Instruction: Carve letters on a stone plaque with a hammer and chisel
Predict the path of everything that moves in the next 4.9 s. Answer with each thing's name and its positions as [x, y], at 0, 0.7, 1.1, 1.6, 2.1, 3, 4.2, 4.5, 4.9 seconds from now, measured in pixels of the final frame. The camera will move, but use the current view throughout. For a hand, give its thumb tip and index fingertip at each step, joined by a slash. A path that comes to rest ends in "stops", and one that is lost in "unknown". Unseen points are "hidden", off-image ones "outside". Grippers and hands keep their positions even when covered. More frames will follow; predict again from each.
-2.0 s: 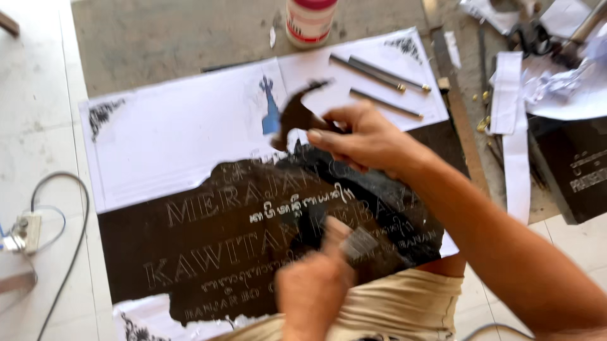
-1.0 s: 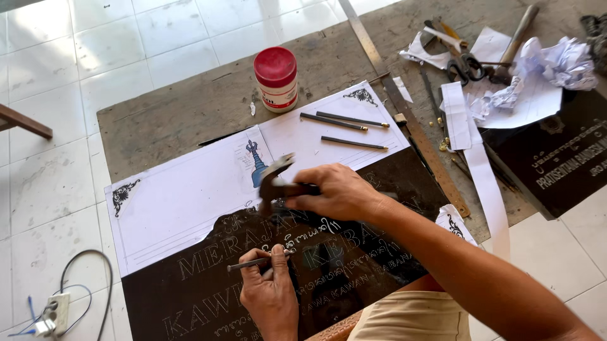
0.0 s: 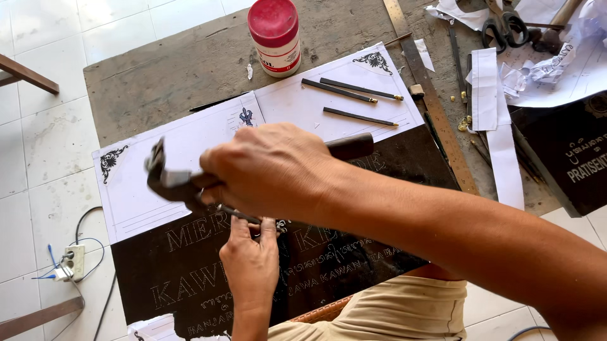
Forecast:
claw hammer with dark handle: [213, 178] [289, 140] [335, 141] [295, 182] [217, 202] [304, 146] [360, 185] [343, 187] [208, 214]
thin steel chisel: [245, 216] [271, 191] [295, 186] [247, 225] [249, 223] [283, 192] [238, 230] [244, 225] [252, 236]
left hand: [268, 218]/[262, 221] [285, 209]/[275, 212] [293, 211]/[287, 202] [274, 226]/[262, 235] [275, 225]/[262, 232] [289, 215]/[284, 212] [267, 231]/[258, 229] [270, 228]/[263, 228] [265, 234]/[264, 232]
right hand: [207, 191]/[231, 184] [273, 156]/[299, 161] [318, 160]/[326, 157] [281, 199]/[284, 188] [202, 222]/[207, 196] [292, 166]/[299, 158] [350, 195]/[347, 190] [331, 197]/[329, 193] [205, 231]/[235, 219]

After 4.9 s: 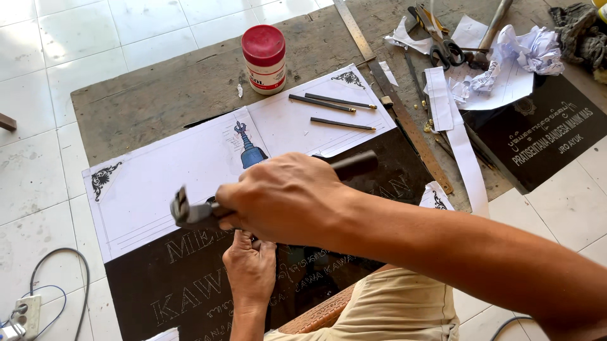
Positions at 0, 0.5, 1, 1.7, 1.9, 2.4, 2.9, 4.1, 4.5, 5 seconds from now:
claw hammer with dark handle: [226, 205] [218, 252] [234, 202] [255, 154] [235, 161] [202, 208] [204, 212] [390, 214] [412, 203] [425, 196]
thin steel chisel: [254, 240] [251, 242] [247, 244] [257, 212] [251, 218] hidden hidden [294, 196] [322, 198] [335, 203]
left hand: [266, 237]/[266, 235] [273, 244]/[263, 250] [258, 233]/[248, 231] [275, 213]/[269, 218] [271, 217]/[266, 224] [254, 316]/[249, 326] unknown
right hand: [225, 220]/[251, 209] [244, 223]/[259, 241] [240, 208]/[263, 199] [245, 162]/[264, 157] [231, 171]/[253, 166] [227, 203]/[237, 208] [227, 209]/[239, 213] [378, 220]/[374, 212] [395, 206]/[396, 192] [408, 197]/[409, 188]

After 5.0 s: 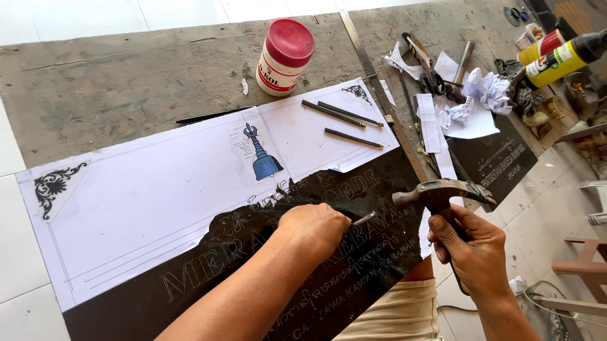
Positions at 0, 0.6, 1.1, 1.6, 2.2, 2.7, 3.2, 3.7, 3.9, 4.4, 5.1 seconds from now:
claw hammer with dark handle: [450, 222] [442, 216] [443, 218] [438, 219] [408, 173] [355, 170] [326, 198] [375, 196] [373, 195] [369, 196] [384, 160]
thin steel chisel: [355, 223] [355, 215] [352, 220] [351, 223] [332, 212] [305, 216] [279, 235] [305, 271] [170, 291] [285, 228] [306, 203]
left hand: [319, 234]/[332, 245] [326, 230]/[338, 238] [320, 231]/[331, 243] [320, 232]/[327, 244] [316, 244]/[314, 234] [312, 238]/[299, 236] [293, 245]/[286, 244] [302, 284]/[308, 258] [201, 279]/[199, 263] [306, 238]/[292, 234] [312, 230]/[302, 218]
right hand: [433, 222]/[431, 212] [423, 220]/[421, 207] [423, 221]/[420, 213] [417, 222]/[420, 209] [390, 190]/[387, 169] [342, 190]/[332, 163] [323, 217]/[311, 184] [365, 197]/[355, 193] [363, 199]/[357, 196] [359, 203]/[354, 203] [373, 173]/[365, 168]

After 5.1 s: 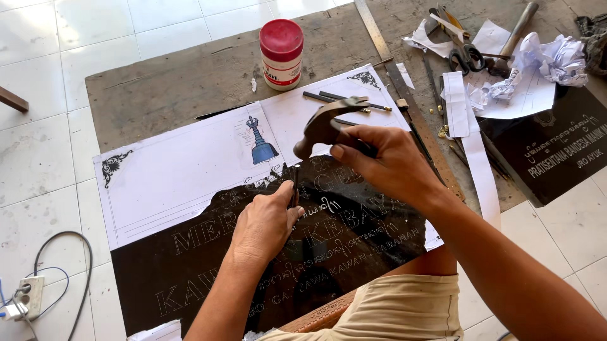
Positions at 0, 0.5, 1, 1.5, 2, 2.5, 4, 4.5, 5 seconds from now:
claw hammer with dark handle: [351, 141] [369, 160] [383, 170] [330, 150] [316, 137] [384, 164] [360, 192] [342, 191] [457, 203]
thin steel chisel: [296, 188] [316, 192] [294, 192] [285, 191] [290, 191] [327, 192] [150, 247] [256, 239] [345, 229]
left hand: [300, 212]/[293, 202] [307, 218]/[303, 210] [296, 210]/[294, 204] [292, 212]/[289, 207] [295, 214]/[289, 213] [304, 212]/[310, 217] [172, 246]/[177, 230] [276, 227]/[266, 231] [369, 226]/[369, 228]
right hand: [337, 155]/[335, 150] [354, 168]/[355, 168] [369, 174]/[369, 170] [316, 162]/[316, 156] [304, 154]/[305, 145] [373, 175]/[376, 172] [350, 198]/[343, 195] [333, 203]/[340, 208] [437, 202]/[435, 207]

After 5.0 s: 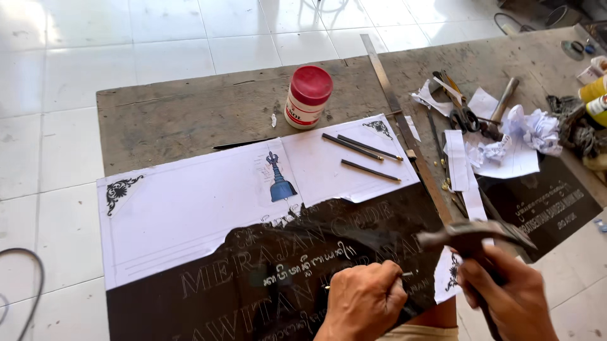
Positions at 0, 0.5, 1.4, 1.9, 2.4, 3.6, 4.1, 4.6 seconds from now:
claw hammer with dark handle: [482, 265] [489, 294] [468, 283] [448, 250] [430, 222] [332, 299] [311, 324] [276, 311]
thin steel chisel: [368, 280] [356, 277] [355, 265] [368, 247] [359, 238] hidden hidden hidden
left hand: [394, 280]/[392, 281] [385, 284]/[372, 292] [383, 263]/[369, 276] [372, 247]/[362, 261] [359, 232]/[356, 246] [288, 290]/[278, 278] outside [260, 323]/[256, 332]
right hand: [462, 262]/[458, 266] [471, 289]/[468, 293] [450, 275]/[450, 273] [431, 247]/[425, 239] [413, 219]/[411, 229] [334, 307]/[347, 285] [322, 295]/[332, 307] [293, 276]/[309, 290]

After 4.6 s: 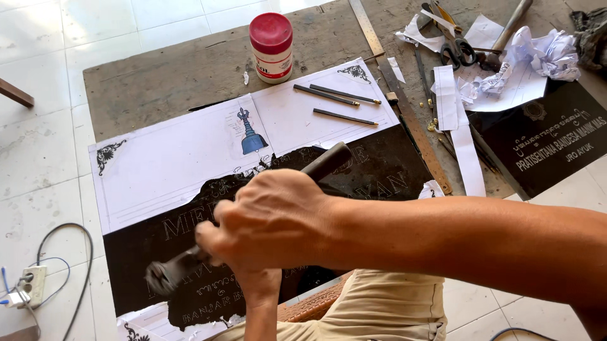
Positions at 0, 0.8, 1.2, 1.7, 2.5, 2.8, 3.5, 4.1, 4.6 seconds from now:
claw hammer with dark handle: [211, 248] [199, 214] [188, 211] [204, 188] [243, 129] [305, 115] [388, 159] [339, 133] [282, 135]
thin steel chisel: hidden hidden hidden hidden [253, 187] [254, 173] [325, 180] [293, 182] [271, 184]
left hand: [255, 278]/[251, 285] [263, 231]/[257, 225] [269, 229]/[264, 230] [261, 228]/[256, 238] [272, 196]/[266, 202] [277, 191]/[266, 184] [302, 197]/[315, 199] [291, 201]/[293, 196] [280, 203]/[270, 203]
right hand: [231, 219]/[244, 231] [206, 217]/[236, 205] [208, 207]/[221, 208] [212, 190]/[227, 195] [234, 146]/[255, 141] [296, 133]/[307, 139] [374, 159]/[375, 162] [319, 140]/[329, 141] [269, 151]/[271, 141]

